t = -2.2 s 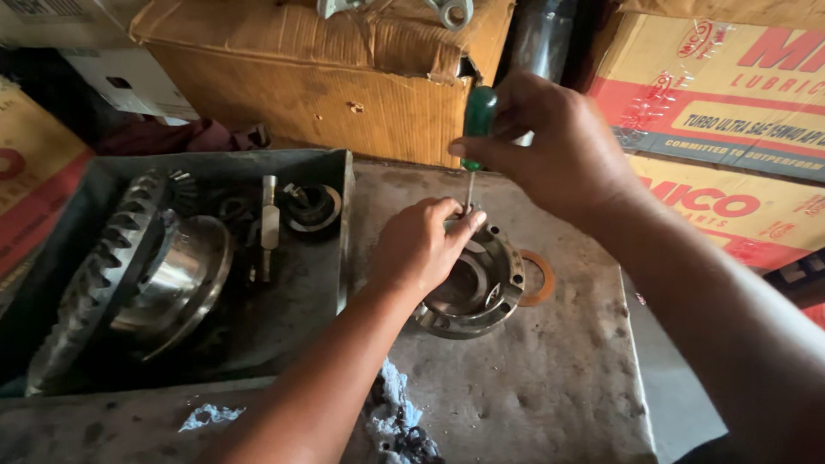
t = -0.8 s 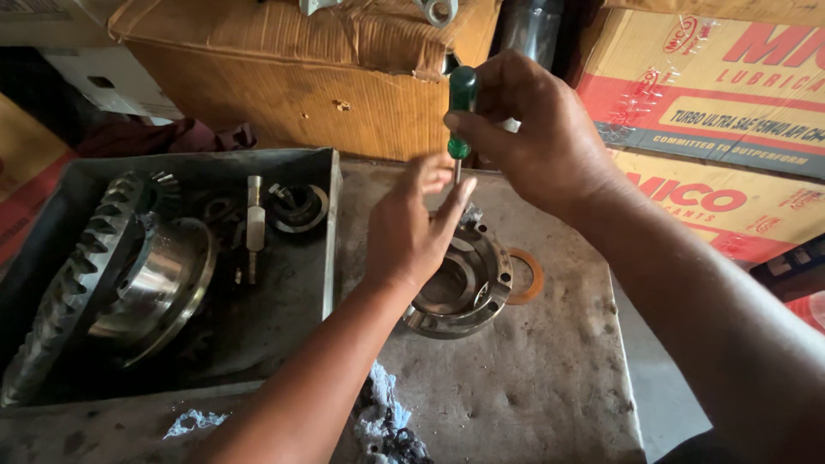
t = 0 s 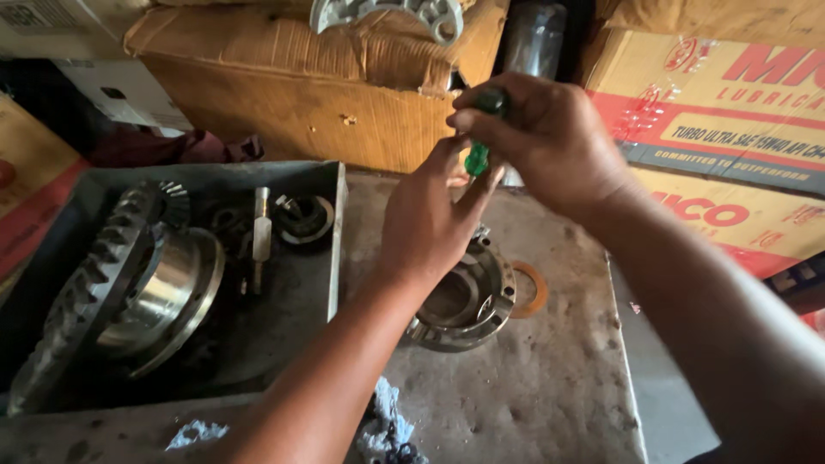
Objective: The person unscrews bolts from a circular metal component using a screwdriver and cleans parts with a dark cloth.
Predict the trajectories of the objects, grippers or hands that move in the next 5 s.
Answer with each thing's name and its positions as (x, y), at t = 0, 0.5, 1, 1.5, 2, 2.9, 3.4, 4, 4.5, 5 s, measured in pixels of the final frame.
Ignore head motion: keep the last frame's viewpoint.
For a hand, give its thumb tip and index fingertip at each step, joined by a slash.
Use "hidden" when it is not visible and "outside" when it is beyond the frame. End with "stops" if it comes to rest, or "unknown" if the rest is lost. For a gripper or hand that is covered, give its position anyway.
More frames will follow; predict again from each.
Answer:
green-handled screwdriver: (477, 160) (484, 146) (495, 122) (493, 121) (506, 111) (517, 134) (511, 144) (508, 230) (511, 203) (517, 274)
dark greasy cloth: (480, 236) (480, 236) (480, 236) (480, 236) (474, 225) (434, 146) (438, 153) (358, 178) (372, 169) (408, 190)
left hand: (495, 167)/(474, 151) (487, 171)/(474, 166) (482, 171)/(464, 169) (482, 166)/(461, 170) (475, 220)/(458, 213) (431, 167)/(431, 173) (363, 126)/(368, 151) (347, 114)/(355, 134) (374, 128)/(381, 146) (429, 169)/(425, 181)
right hand: (461, 121)/(459, 107) (459, 129)/(447, 115) (459, 109)/(452, 103) (449, 130)/(474, 129) (479, 96)/(481, 86) (450, 184)/(462, 157) (478, 175)/(482, 183) (450, 251)/(469, 236) (491, 230)/(506, 242) (488, 217)/(498, 209)

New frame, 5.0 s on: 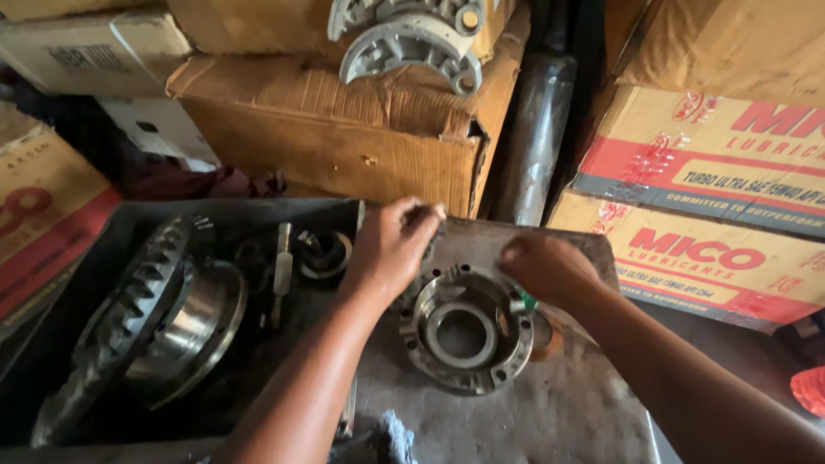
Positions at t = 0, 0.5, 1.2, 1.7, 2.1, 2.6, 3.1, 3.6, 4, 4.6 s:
green-handled screwdriver: (528, 303) (528, 303) (528, 303) (528, 303) (528, 303) (528, 303) (528, 303) (538, 344) (531, 304) (499, 191)
dark greasy cloth: (423, 229) (464, 187) (456, 268) (450, 274) (451, 273) (452, 273) (458, 270) (491, 274) (489, 273) (458, 243)
left hand: (443, 210)/(438, 220) (442, 185)/(451, 179) (458, 275)/(453, 265) (458, 279)/(451, 263) (455, 280)/(450, 267) (458, 281)/(452, 265) (460, 283)/(456, 262) (465, 283)/(460, 266) stops
right hand: (499, 254)/(508, 246) (486, 170)/(477, 158) (464, 265)/(465, 256) (462, 273)/(467, 265) (458, 265)/(470, 252) (466, 273)/(470, 262) (462, 265)/(457, 230) (542, 317)/(547, 308) (534, 307)/(535, 306) (513, 172)/(507, 166)

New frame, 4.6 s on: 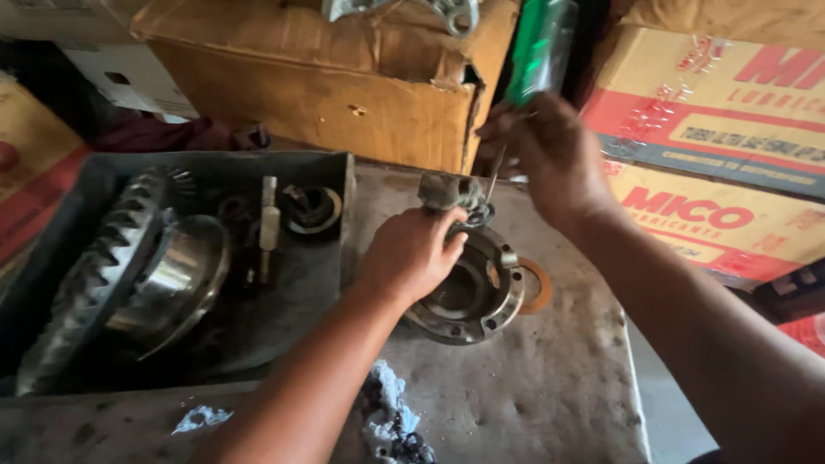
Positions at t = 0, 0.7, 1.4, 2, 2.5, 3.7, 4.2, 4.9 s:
green-handled screwdriver: (514, 103) (547, 91) (526, 111) (512, 113) (500, 126) (478, 146) (466, 145) (465, 145)
dark greasy cloth: (454, 197) (445, 210) (447, 212) (442, 212) (443, 217) (445, 214) (438, 211) (429, 210)
left hand: (467, 239)/(459, 220) (467, 242)/(457, 217) (465, 239)/(450, 216) (463, 240)/(450, 217) (463, 241)/(450, 219) (462, 224)/(458, 211) stops
right hand: (515, 119)/(509, 112) (522, 112)/(524, 89) (507, 126)/(501, 107) (495, 136)/(491, 115) (490, 139)/(486, 116) (466, 153)/(459, 136) (446, 144)/(456, 105) (444, 132)/(453, 94)

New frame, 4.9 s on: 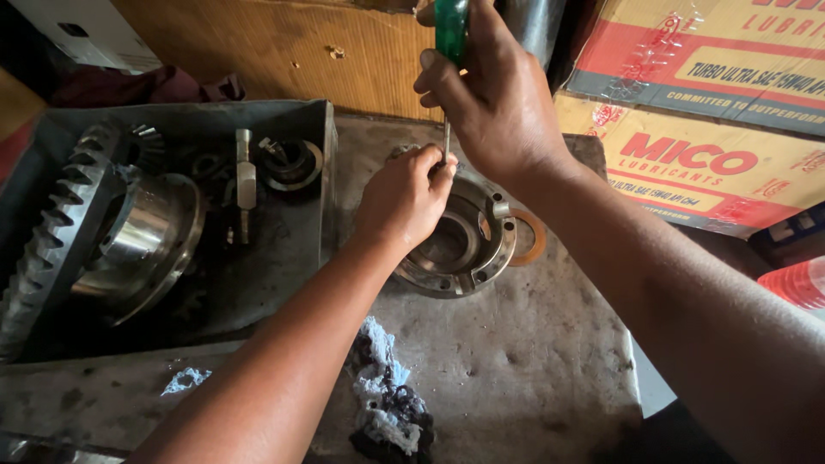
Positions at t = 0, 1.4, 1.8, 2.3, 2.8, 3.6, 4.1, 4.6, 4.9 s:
green-handled screwdriver: (450, 62) (478, 75) (478, 76) (467, 60) (459, 76) (464, 52) (477, 63) (523, 88) (507, 111)
dark greasy cloth: (415, 153) (413, 153) (413, 151) (417, 153) (417, 155) (445, 163) (455, 165) stops
right hand: (427, 53)/(436, 5) outside (480, 10)/outside (453, 24)/outside (448, 58)/(455, 8) (441, 31)/outside (483, 12)/outside outside (472, 9)/outside

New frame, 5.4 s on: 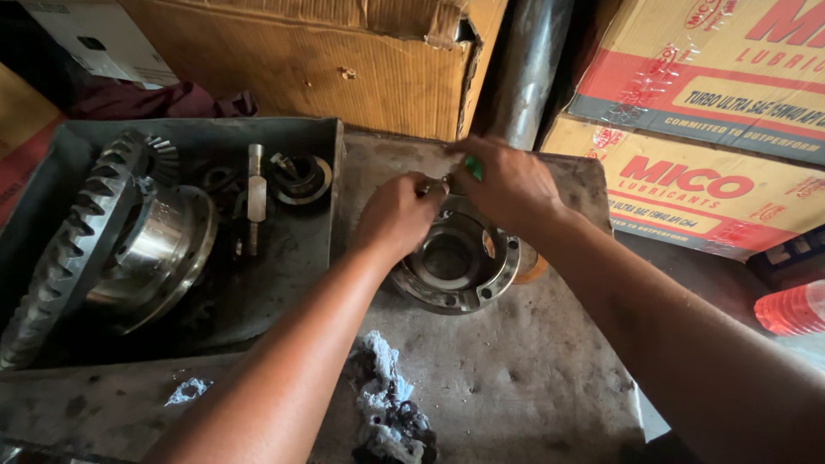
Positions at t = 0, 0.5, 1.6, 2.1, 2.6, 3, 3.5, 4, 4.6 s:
green-handled screwdriver: (477, 170) (472, 176) (480, 171) (473, 175) (471, 177) (476, 177) (482, 175) (482, 159) (505, 172)
dark greasy cloth: (438, 187) (440, 188) (444, 190) (438, 193) (435, 196) (437, 196) (450, 188) (463, 181) (501, 210)
left hand: (445, 187)/(435, 189) (435, 193)/(442, 197) (440, 195)/(436, 188) (439, 195)/(439, 188) (439, 198)/(430, 187) (419, 202)/(398, 207) (431, 209)/(414, 194) (433, 187)/(430, 203) (434, 189)/(425, 199)
right hand: (456, 166)/(452, 146) (449, 192)/(453, 179) (460, 191)/(464, 181) (456, 197)/(459, 186) (453, 203)/(466, 190) (454, 202)/(464, 189) (466, 207)/(485, 190) (458, 176)/(465, 168) (481, 207)/(506, 195)

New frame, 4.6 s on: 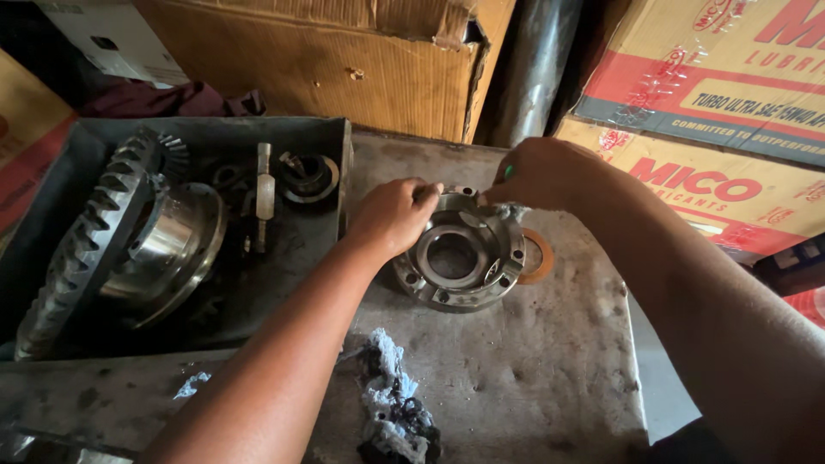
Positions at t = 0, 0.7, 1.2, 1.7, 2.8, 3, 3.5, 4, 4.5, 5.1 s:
green-handled screwdriver: (509, 171) (477, 137) (476, 173) (493, 174) (511, 150) (522, 189) (522, 260) stops
dark greasy cloth: (505, 209) (448, 163) (446, 178) (465, 185) (489, 185) (451, 152) (431, 150) (438, 139) (408, 189) (427, 192)
left hand: (438, 188)/(429, 198) (437, 186)/(430, 193) (435, 187)/(433, 187) (461, 192)/(446, 190) (470, 188)/(449, 170) (466, 164)/(459, 155) (425, 148)/(411, 148) (434, 143)/(429, 137) (420, 200)/(408, 196) (420, 214)/(408, 208)
right hand: (485, 206)/(510, 194) (446, 150)/(447, 137) (453, 187)/(464, 176) (466, 179)/(482, 175) (470, 161)/(490, 172) (443, 125)/(455, 142) (453, 181)/(452, 175) (474, 124)/(462, 131) (424, 194)/(416, 167) (437, 192)/(436, 177)

